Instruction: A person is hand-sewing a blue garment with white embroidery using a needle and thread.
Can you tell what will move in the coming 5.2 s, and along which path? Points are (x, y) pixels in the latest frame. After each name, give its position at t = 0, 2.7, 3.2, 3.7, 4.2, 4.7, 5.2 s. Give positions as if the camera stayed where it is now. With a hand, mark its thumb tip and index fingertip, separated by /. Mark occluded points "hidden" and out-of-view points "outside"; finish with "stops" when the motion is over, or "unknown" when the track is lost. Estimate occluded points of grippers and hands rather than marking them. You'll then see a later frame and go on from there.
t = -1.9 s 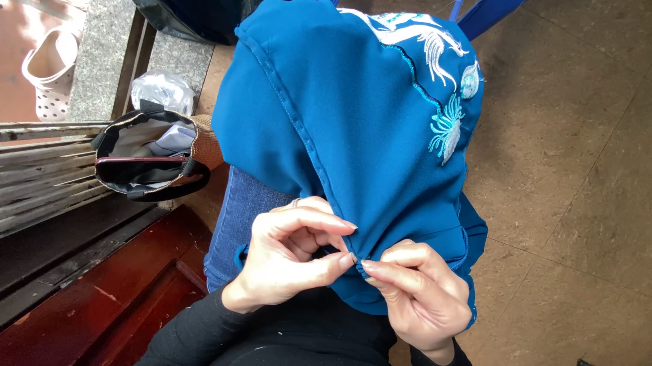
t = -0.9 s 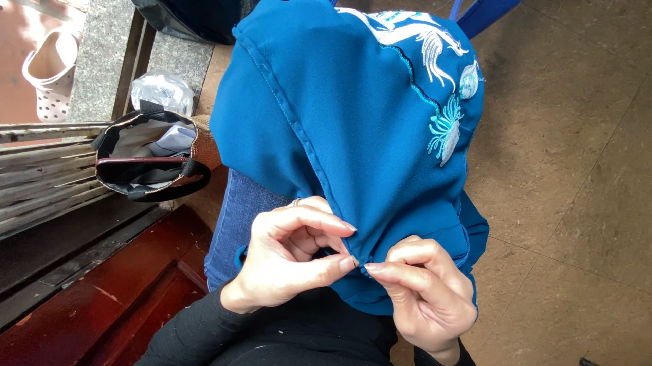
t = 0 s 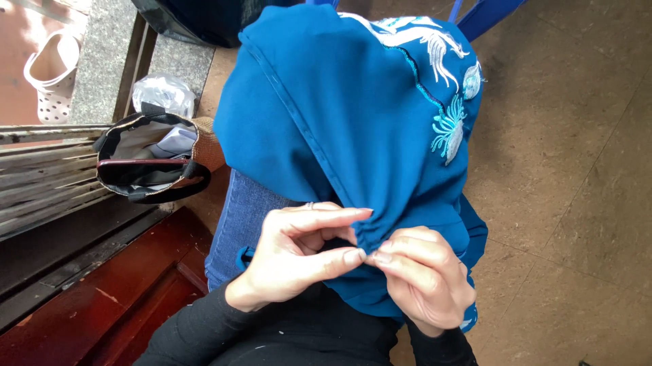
blue embroidered garment: (354, 150) (335, 139) (332, 121) (329, 128) (304, 90) (304, 82) (306, 84)
sewing needle with thread: (368, 256) hidden hidden hidden (284, 118) (292, 125) (299, 127)
left hand: (360, 261)/(365, 214) (321, 149)/(294, 114) (300, 129)/(312, 110) (301, 132)/(299, 107) (273, 121)/(275, 84) (280, 127)/(280, 88) (289, 128)/(288, 89)
right hand: (371, 255)/(379, 256) (539, 242)/(501, 240) unknown

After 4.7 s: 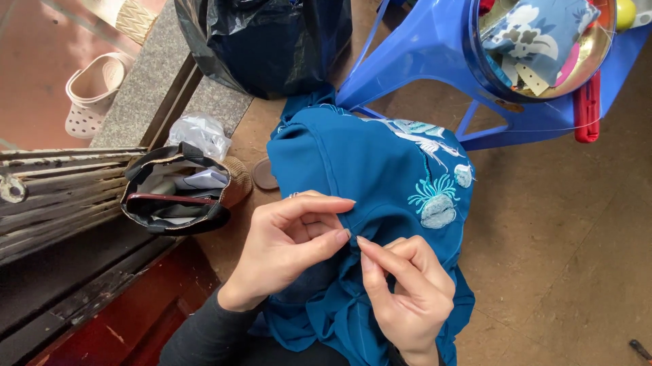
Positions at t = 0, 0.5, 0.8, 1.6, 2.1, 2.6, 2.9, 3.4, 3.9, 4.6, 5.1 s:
blue embroidered garment: (372, 203) (373, 205) (373, 205) (386, 219) (399, 247) (404, 255) (406, 254) stops
sewing needle with thread: (354, 236) (361, 239) (361, 240) (372, 271) (388, 288) (388, 298) (388, 303) (388, 304) (385, 289) (384, 296) (389, 292)
left hand: (346, 238)/(350, 205) (354, 241)/(357, 207) (356, 242)/(356, 213) (367, 273)/(370, 233) (380, 290)/(383, 257) (380, 297)/(388, 267) (384, 303)/(393, 267) (385, 308)/(394, 266) (377, 285)/(381, 264) (381, 298)/(384, 264) (383, 300)/(383, 250)
right hand: (364, 252)/(364, 240) (371, 254)/(370, 243) (365, 258)/(370, 245) (376, 278)/(379, 274) (389, 299)/(399, 293) (400, 313)/(396, 305) (398, 315)/(396, 309) (399, 310)/(395, 309) (391, 302)/(396, 295) (387, 306)/(393, 302) (394, 301)/(399, 294)

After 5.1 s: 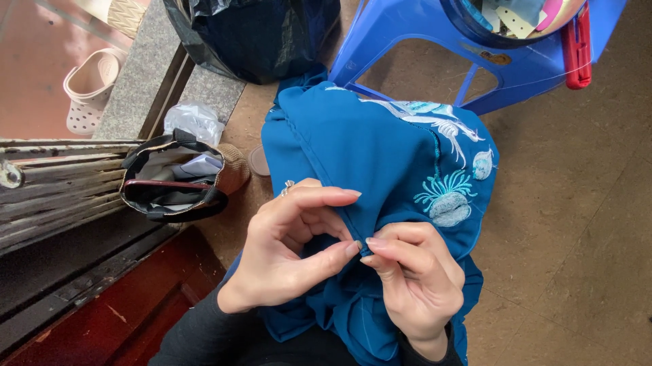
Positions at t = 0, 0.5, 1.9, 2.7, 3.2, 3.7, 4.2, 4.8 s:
blue embroidered garment: (377, 198) (377, 198) (379, 192) (378, 193) (377, 192) (377, 193) (377, 192) (369, 223)
sewing needle with thread: (364, 243) (360, 232) (353, 230) (356, 226) (357, 229) (355, 229) (355, 235) (372, 184)
left hand: (357, 250)/(354, 199) (346, 228)/(347, 205) (350, 238)/(347, 191) (345, 225)/(341, 190) (345, 228)/(339, 192) (345, 229)/(341, 193) (346, 237)/(350, 191) (347, 202)/(355, 174)
right hand: (369, 252)/(374, 244) (372, 244)/(373, 234) (364, 239)/(364, 229) (367, 238)/(368, 228) (368, 241)/(369, 232) (364, 242)/(367, 233) (366, 241)/(364, 238) (378, 195)/(387, 181)

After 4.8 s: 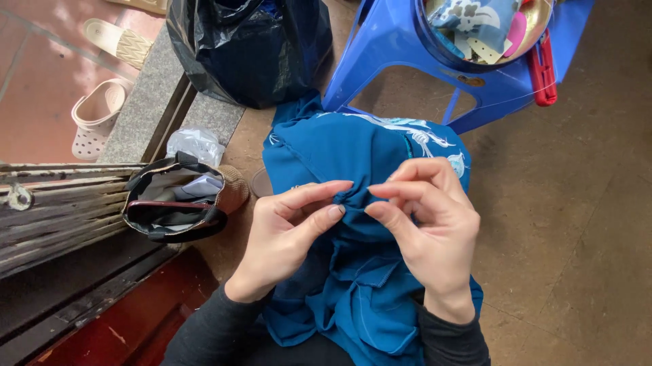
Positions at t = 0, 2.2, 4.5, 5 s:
blue embroidered garment: (362, 229) (384, 259) (409, 268) (414, 262)
left hand: (341, 211)/(348, 185) (366, 277)/(357, 254) (344, 158)/(353, 144) unknown

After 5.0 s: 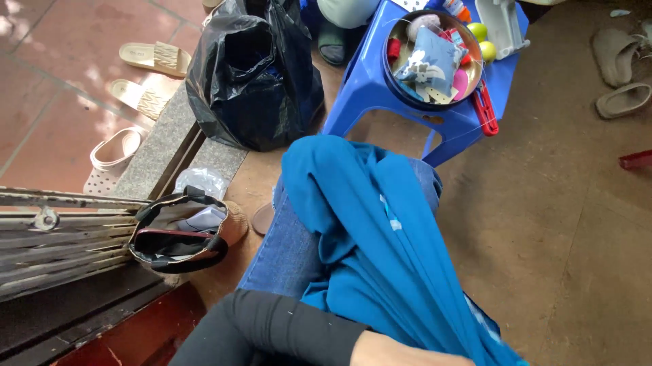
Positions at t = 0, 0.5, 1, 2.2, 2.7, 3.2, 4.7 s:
blue embroidered garment: (382, 236) (383, 221) (352, 231) (352, 220) stops
sewing needle with thread: hidden hidden hidden (357, 290) (351, 292) (349, 295) (342, 292)

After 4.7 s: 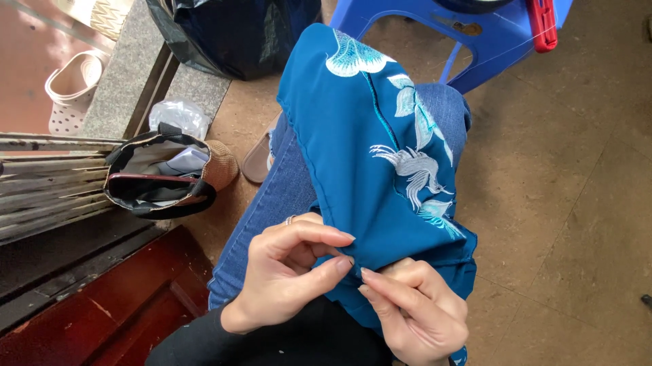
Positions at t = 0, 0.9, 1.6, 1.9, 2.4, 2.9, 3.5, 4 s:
sewing needle with thread: (359, 267) (360, 280) (354, 264) (350, 266) (347, 267) (347, 256) (338, 254) (338, 257)
left hand: (349, 263)/(349, 239) (354, 280)/(357, 239) (343, 257)/(344, 230) (342, 258)/(344, 228) (341, 263)/(341, 231) (342, 260)/(337, 224) (330, 249)/(325, 224) (332, 254)/(329, 221)
right hand: (362, 283)/(368, 273) (369, 283)/(368, 284) (361, 274)/(365, 269) (360, 275)/(360, 271) (354, 272)/(355, 272) (355, 263)/(354, 258) (347, 266)/(346, 257) (344, 267)/(344, 260)

